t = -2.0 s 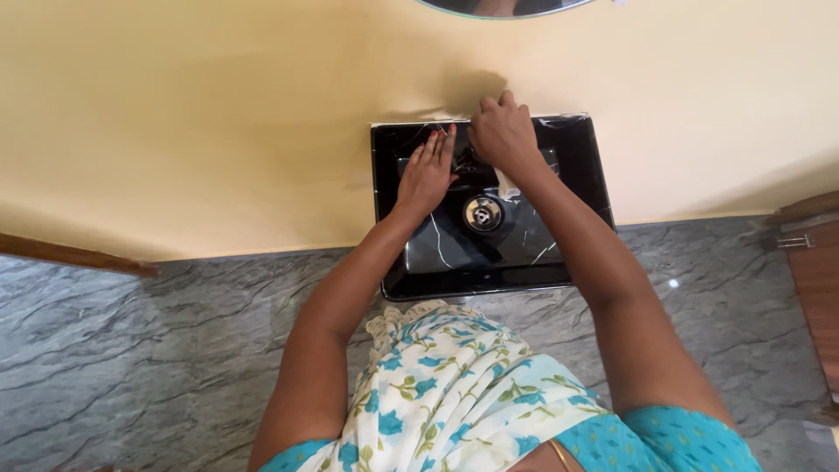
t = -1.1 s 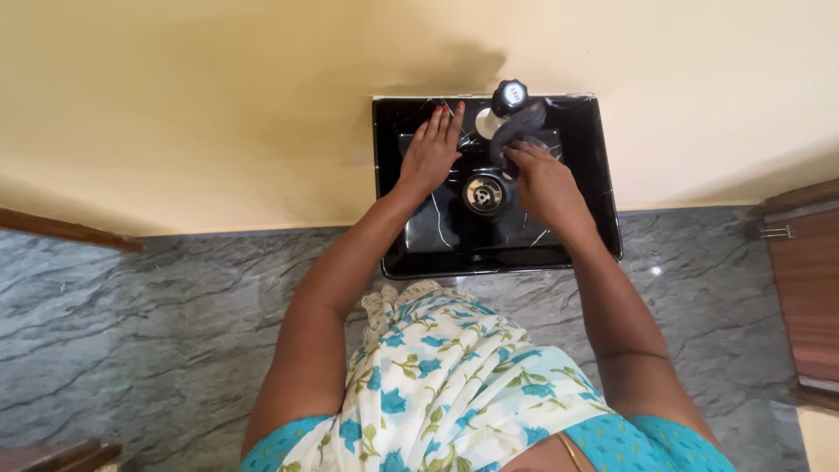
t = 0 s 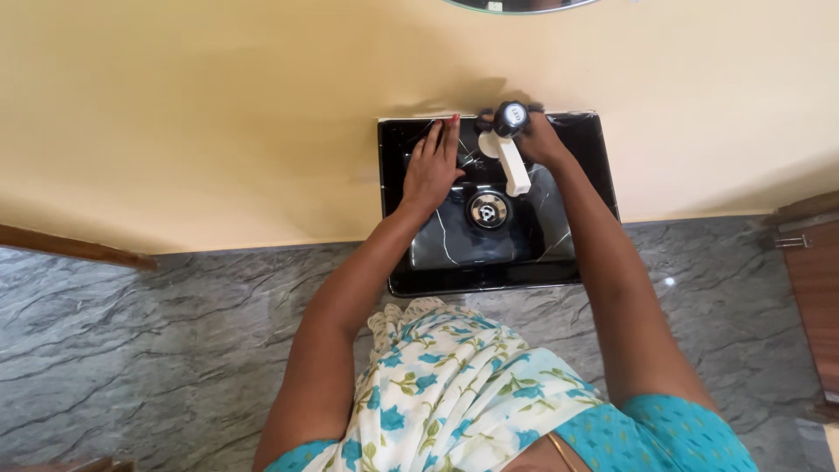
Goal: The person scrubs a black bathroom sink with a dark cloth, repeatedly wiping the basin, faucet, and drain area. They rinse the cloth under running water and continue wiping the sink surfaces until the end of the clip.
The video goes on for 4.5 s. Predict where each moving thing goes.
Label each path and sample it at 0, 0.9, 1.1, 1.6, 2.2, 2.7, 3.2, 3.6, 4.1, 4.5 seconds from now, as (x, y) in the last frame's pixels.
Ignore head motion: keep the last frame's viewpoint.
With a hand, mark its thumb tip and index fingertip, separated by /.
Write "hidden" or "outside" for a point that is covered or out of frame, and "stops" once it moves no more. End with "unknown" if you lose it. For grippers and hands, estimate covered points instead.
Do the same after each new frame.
dark dotted cloth: (493, 121) (484, 163) (464, 158) (486, 158) (489, 114) (549, 130) (501, 209) (467, 205) (458, 209) (462, 202)
left hand: (463, 175)/(454, 121) (462, 177)/(445, 113) (451, 175)/(435, 110) (460, 176)/(455, 124) (463, 170)/(460, 141) (461, 174)/(459, 143) (458, 173)/(449, 159) (465, 202)/(464, 185) (460, 197)/(463, 184) (431, 176)/(435, 160)
right hand: (506, 132)/(493, 117) (504, 189)/(487, 167) (465, 170)/(448, 144) (507, 184)/(488, 167) (506, 120)/(499, 105) (554, 138)/(550, 128) (513, 194)/(505, 188) (494, 200)/(495, 190) (483, 199)/(481, 199) (492, 175)/(488, 160)

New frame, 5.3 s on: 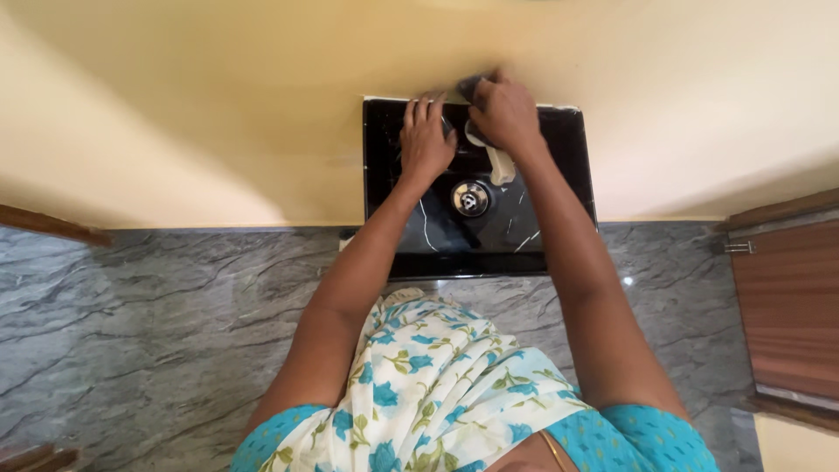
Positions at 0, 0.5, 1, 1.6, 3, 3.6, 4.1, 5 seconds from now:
dark dotted cloth: (472, 89) (493, 97) (480, 178) (493, 175) (500, 117) (507, 119) (517, 131) (490, 137)
left hand: (452, 137)/(441, 99) (451, 120)/(444, 95) (446, 115)/(455, 109) (465, 126)/(470, 123) (458, 112)/(457, 90) (494, 96)/(500, 86) (492, 103)/(493, 90) (451, 135)/(457, 116)
right hand: (477, 112)/(479, 102) (510, 77)/(502, 76) (482, 165)/(502, 153) (493, 150)/(488, 151) (504, 64)/(487, 80) (522, 139)/(521, 78) (542, 99)/(562, 93) (482, 108)/(489, 101)

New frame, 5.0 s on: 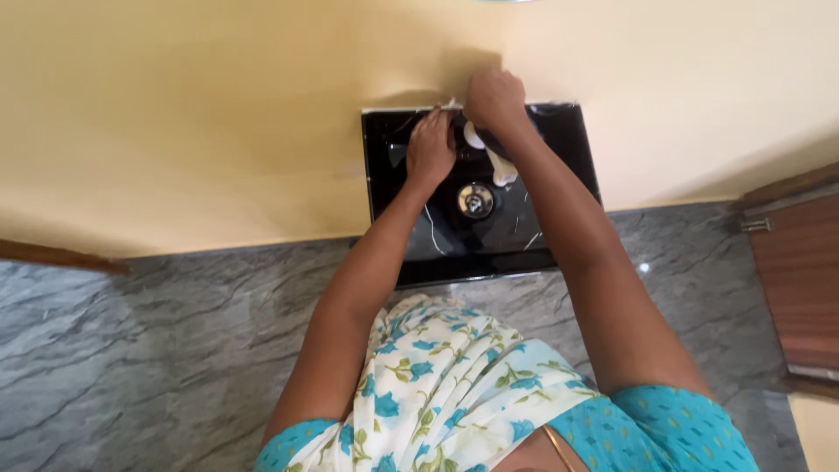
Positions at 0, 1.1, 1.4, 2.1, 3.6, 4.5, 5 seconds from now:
dark dotted cloth: (485, 132) (484, 145) (484, 116) (464, 116) (487, 116) (468, 142) (473, 124)
right hand: (475, 104)/(481, 97) (475, 99)/(485, 103) (467, 134)/(469, 101) (474, 121)/(466, 110) (469, 88)/(472, 88) (460, 128)/(471, 112) (465, 111)/(475, 86)

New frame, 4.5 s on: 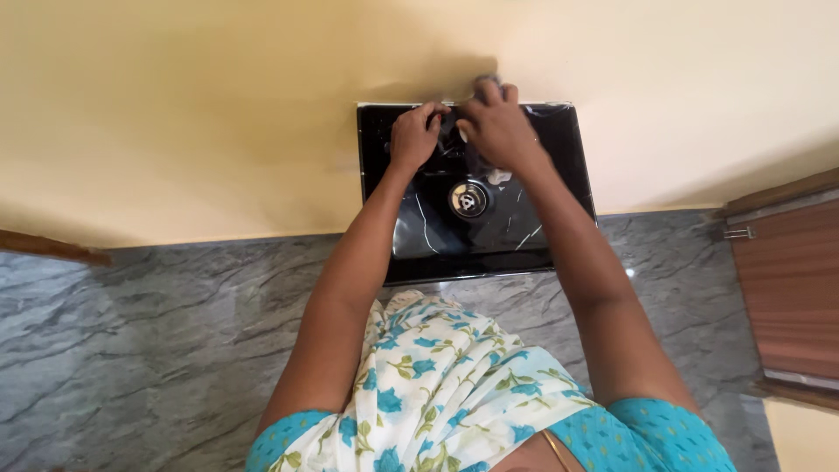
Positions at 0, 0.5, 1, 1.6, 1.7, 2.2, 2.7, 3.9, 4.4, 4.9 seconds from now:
dark dotted cloth: (469, 136) (474, 118) (487, 156) (492, 162) (491, 171) (509, 78) (487, 120) (478, 95) (452, 147) (445, 145)
left hand: (440, 116)/(446, 107) (438, 121)/(444, 106) (445, 123)/(449, 112) (456, 120)/(474, 83) (454, 119)/(476, 77) (464, 105)/(479, 83) (441, 113)/(447, 106) (431, 93)/(435, 90) (424, 83)/(430, 92) (429, 94)/(426, 94)
right hand: (462, 122)/(473, 106) (468, 104)/(479, 78) (461, 151)/(494, 134) (492, 126)/(478, 137) (492, 136)/(482, 143) (494, 106)/(513, 67) (483, 102)/(476, 95) (506, 127)/(495, 115) (465, 173)/(453, 147) (461, 174)/(451, 154)

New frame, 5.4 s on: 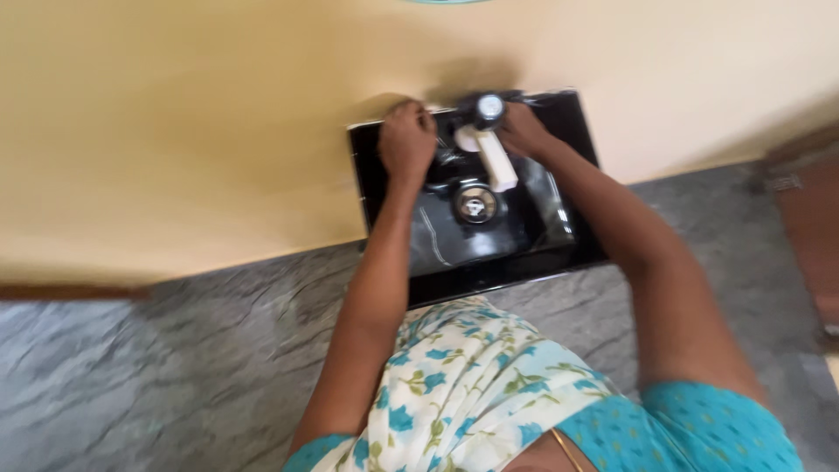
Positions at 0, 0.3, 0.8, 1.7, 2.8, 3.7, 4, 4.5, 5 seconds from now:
dark dotted cloth: (506, 105) (529, 94) (491, 106) (500, 106) (551, 127) (511, 156) (562, 84) (484, 95) (477, 90)
left hand: (423, 110)/(419, 111) (442, 106)/(438, 103) (471, 124)/(478, 111) (461, 124)/(470, 88) (464, 130)/(472, 98) (461, 116)/(478, 90) (471, 116)/(484, 96) (475, 115)/(477, 107) (468, 109)/(469, 98)
right hand: (487, 125)/(484, 116) (516, 123)/(505, 113) (491, 128)/(484, 104) (511, 128)/(520, 86) (562, 93)/(551, 105) (523, 131)/(507, 151) (570, 55)/(569, 71) (488, 99)/(491, 77) (503, 88)/(495, 70)

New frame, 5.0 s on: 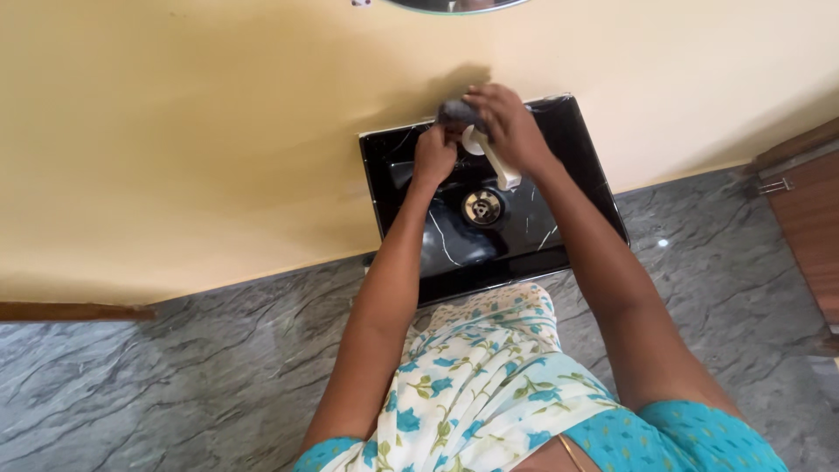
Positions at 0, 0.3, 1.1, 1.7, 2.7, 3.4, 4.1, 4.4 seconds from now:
dark dotted cloth: (460, 115) (464, 115) (475, 113) (519, 154) (519, 131) (510, 118) (522, 129) (528, 139)
left hand: (452, 132)/(453, 122) (444, 136)/(450, 107) (427, 120)/(436, 108) (416, 119)/(426, 111) (427, 128)/(435, 116) (467, 148)/(465, 118) (483, 167)/(464, 122) (481, 167)/(465, 125)
right hand: (484, 114)/(477, 97) (462, 124)/(470, 120) (491, 114)/(490, 108) (498, 189)/(492, 161) (526, 132)/(512, 125) (518, 130)/(511, 120) (524, 140)/(525, 135) (538, 139)/(535, 139)

